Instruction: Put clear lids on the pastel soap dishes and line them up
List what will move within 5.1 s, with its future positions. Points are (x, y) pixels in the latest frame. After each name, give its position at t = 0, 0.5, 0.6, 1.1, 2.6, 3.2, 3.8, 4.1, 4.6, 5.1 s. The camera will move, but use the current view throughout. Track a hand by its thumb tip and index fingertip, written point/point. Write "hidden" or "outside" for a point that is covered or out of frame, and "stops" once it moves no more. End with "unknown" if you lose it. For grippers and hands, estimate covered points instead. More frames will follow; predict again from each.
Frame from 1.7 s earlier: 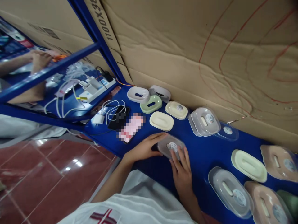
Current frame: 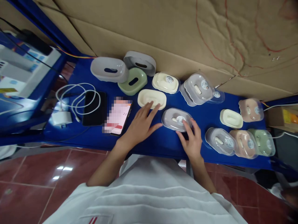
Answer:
grey oval soap dish: (177, 120) (177, 103) (175, 105) stops
cream soap dish base: (152, 99) (164, 124) (161, 124) (163, 128) hidden hidden hidden hidden hidden hidden
green slotted soap tray: (133, 81) (133, 81) (133, 81) (147, 94) (166, 127) (167, 130) (166, 132) (174, 134) (220, 100) (220, 98)
clear lid with sticker: (217, 96) (217, 96) (217, 96) (217, 96) (232, 120) (168, 130) (168, 132) (175, 134) (220, 100) (221, 97)
grey slotted soap tray: (109, 70) (109, 70) (109, 70) (109, 70) (109, 70) (109, 70) (109, 70) (109, 70) (115, 81) (117, 77)
left hand: (161, 125)/(161, 107) (151, 134)/(161, 127) (144, 117)/(150, 108) (143, 108)/(147, 103) (160, 136)/(159, 124) (160, 140)/(162, 121) (160, 141)/(162, 122) (159, 142)/(161, 123) (120, 91)/(122, 85) (125, 88)/(125, 85)
right hand: (179, 132)/(183, 120) (174, 125)/(179, 111) (166, 132)/(165, 121) (167, 139)/(181, 125) (214, 129)/(233, 111) (166, 142)/(162, 131) (166, 143)/(161, 133) (175, 146)/(173, 132) (215, 104)/(220, 93) (225, 118)/(229, 118)

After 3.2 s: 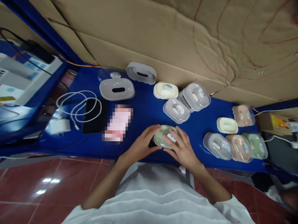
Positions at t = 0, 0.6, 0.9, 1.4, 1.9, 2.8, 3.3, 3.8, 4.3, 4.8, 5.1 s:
green slotted soap tray: (167, 137) (167, 139) (175, 141) (215, 107) stops
clear lid with sticker: (169, 136) (168, 138) (176, 140) (216, 107) (216, 104) stops
grey slotted soap tray: (117, 90) (117, 90) (117, 90) (119, 90) (120, 86) (154, 119) (159, 128) (165, 139) (157, 137) (159, 136) (162, 135)
cream soap dish base: (227, 125) (227, 125) (227, 125) (227, 125) (226, 126) (185, 132) (157, 153) (157, 153) hidden hidden hidden
left hand: (161, 147)/(163, 128) (160, 148)/(162, 129) (160, 149)/(162, 130) (122, 99)/(123, 93) (127, 96)/(127, 93) (154, 132)/(157, 130) (161, 139)/(163, 136) (165, 153)/(168, 152) (149, 149)/(154, 145) (160, 98)/(168, 89) (163, 96)/(165, 89)
right hand: (166, 149)/(162, 137) (166, 149)/(161, 139) (175, 152)/(174, 138) (211, 110)/(215, 101) (221, 123)/(224, 123) (179, 148)/(173, 137) (207, 144)/(205, 140) (173, 156)/(172, 151) (167, 148)/(158, 145) (166, 147)/(160, 141) (167, 146)/(163, 140)

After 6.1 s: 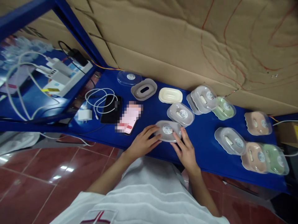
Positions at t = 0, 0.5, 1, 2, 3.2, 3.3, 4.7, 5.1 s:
grey slotted soap tray: (168, 131) (168, 131) (167, 128) (154, 114) stops
clear lid with sticker: (168, 130) (168, 129) (167, 127) (155, 113) stops
grey slotted soap tray: (144, 90) (144, 90) (144, 90) (167, 148) (173, 144) (172, 144) (191, 132) (178, 130)
cream soap dish base: (170, 96) (170, 96) (170, 96) (170, 96) (170, 96) (170, 96) (187, 135) hidden
clear lid with sticker: (129, 78) (129, 78) (129, 78) (129, 78) (132, 80) (132, 79) (160, 117) (177, 126)
left hand: (159, 140)/(161, 136) (161, 139)/(163, 135) (144, 113)/(149, 109) (156, 159)/(157, 158) (131, 81)/(130, 73) (131, 81)/(130, 73) (149, 130)/(155, 119) (163, 136)/(172, 127)
right hand: (173, 143)/(173, 133) (174, 142)/(175, 132) (174, 141)/(173, 130) (174, 117)/(166, 110) (186, 152)/(184, 141) (182, 153)/(178, 142) (188, 144)/(188, 136) (180, 144)/(176, 136)

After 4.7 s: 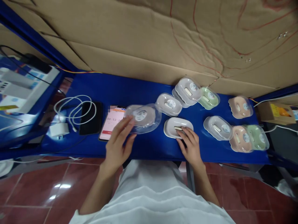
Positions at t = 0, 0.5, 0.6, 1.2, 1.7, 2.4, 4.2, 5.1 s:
grey oval soap dish: (169, 105) (169, 105) (169, 105) (169, 105) (169, 105) (167, 105) (154, 83) (154, 83)
grey slotted soap tray: (141, 116) (141, 116) (141, 116) (141, 116) (141, 116) (140, 101) (130, 86) (130, 86)
clear lid with sticker: (141, 114) (141, 114) (141, 114) (141, 114) (141, 114) (139, 99) (131, 82) (131, 82)
grey slotted soap tray: (179, 128) (166, 128) (165, 129) (166, 129) (167, 127) (165, 129) (164, 128) (163, 121)
cream soap dish base: (177, 131) hidden hidden hidden hidden hidden hidden (166, 136)
clear lid with sticker: (142, 118) (163, 125) (165, 127) (167, 128) (168, 126) (166, 128) (163, 125) (141, 104)
left hand: (134, 134)/(135, 122) (151, 137)/(156, 127) (153, 138)/(160, 129) (155, 138)/(165, 134) (158, 135)/(167, 131) (137, 107)/(136, 99) (163, 134)/(168, 124) (161, 131)/(165, 128)
right hand: (179, 139)/(177, 132) (171, 141)/(165, 134) (178, 140)/(182, 130) (174, 140)/(175, 130) (175, 139)/(176, 127) (165, 109)/(163, 97) unknown

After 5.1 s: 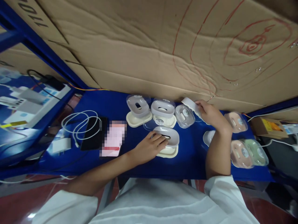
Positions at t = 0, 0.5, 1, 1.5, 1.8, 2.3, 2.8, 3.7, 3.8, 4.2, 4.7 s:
green slotted soap tray: (209, 115) (209, 115) (209, 115) (209, 115) (209, 115) (206, 114) (202, 118) (198, 112) (197, 108) (190, 108) (190, 108)
clear lid with sticker: (209, 114) (209, 114) (209, 114) (209, 114) (209, 114) (208, 112) (214, 114) (216, 116) stops
grey slotted soap tray: (166, 136) (159, 129) stops
cream soap dish base: (169, 151) (169, 149) (168, 141) stops
grey scalloped soap dish: (192, 107) (187, 106) (184, 107) (178, 105) (178, 105) (175, 104) stops
grey scalloped soap dish: (209, 138) (209, 138) (209, 138) (209, 138) (209, 138) (209, 138) (209, 138) (209, 138) (209, 138) (214, 141) (198, 143)
clear lid with sticker: (223, 143) (223, 143) (223, 143) (223, 143) (223, 143) hidden hidden hidden hidden (216, 141) (216, 131)
left hand: (163, 146)/(167, 143) (165, 157)/(170, 154) (162, 153)/(168, 153) (161, 150)/(166, 152) (160, 150)/(166, 153) (163, 152)/(165, 153) (160, 152)/(165, 154) (162, 153)/(164, 153) stops
right hand: (196, 108)/(192, 105) (186, 113)/(185, 107) (183, 106)/(186, 109) (180, 106)/(183, 108) (180, 103)/(182, 107) (205, 109)/(205, 103) (210, 114)/(208, 111) (200, 114)/(198, 109) (200, 112)/(197, 106) (217, 146)/(222, 133) (203, 142)/(205, 136)

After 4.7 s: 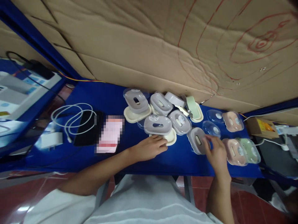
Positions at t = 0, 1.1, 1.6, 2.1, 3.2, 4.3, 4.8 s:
grey scalloped soap dish: (198, 141) (199, 132) stops
pink scalloped soap dish: (235, 152) (235, 152) (230, 149) (169, 154) (202, 125) (200, 112) (200, 112)
clear lid with sticker: (237, 151) (237, 151) (235, 152) (197, 145) hidden (209, 116) (209, 116)
cream scalloped soap dish base: hidden hidden hidden (170, 155) (165, 148) (162, 107) (162, 107)
green scalloped soap dish with lid: (250, 151) (250, 151) (250, 151) (250, 151) (250, 151) (250, 151) (228, 150)
left hand: (161, 147)/(164, 149) (161, 149)/(163, 150) (166, 151)/(169, 150) (166, 175)/(168, 130) (167, 166)/(165, 125) (165, 143)/(161, 119) (169, 149)/(168, 144)

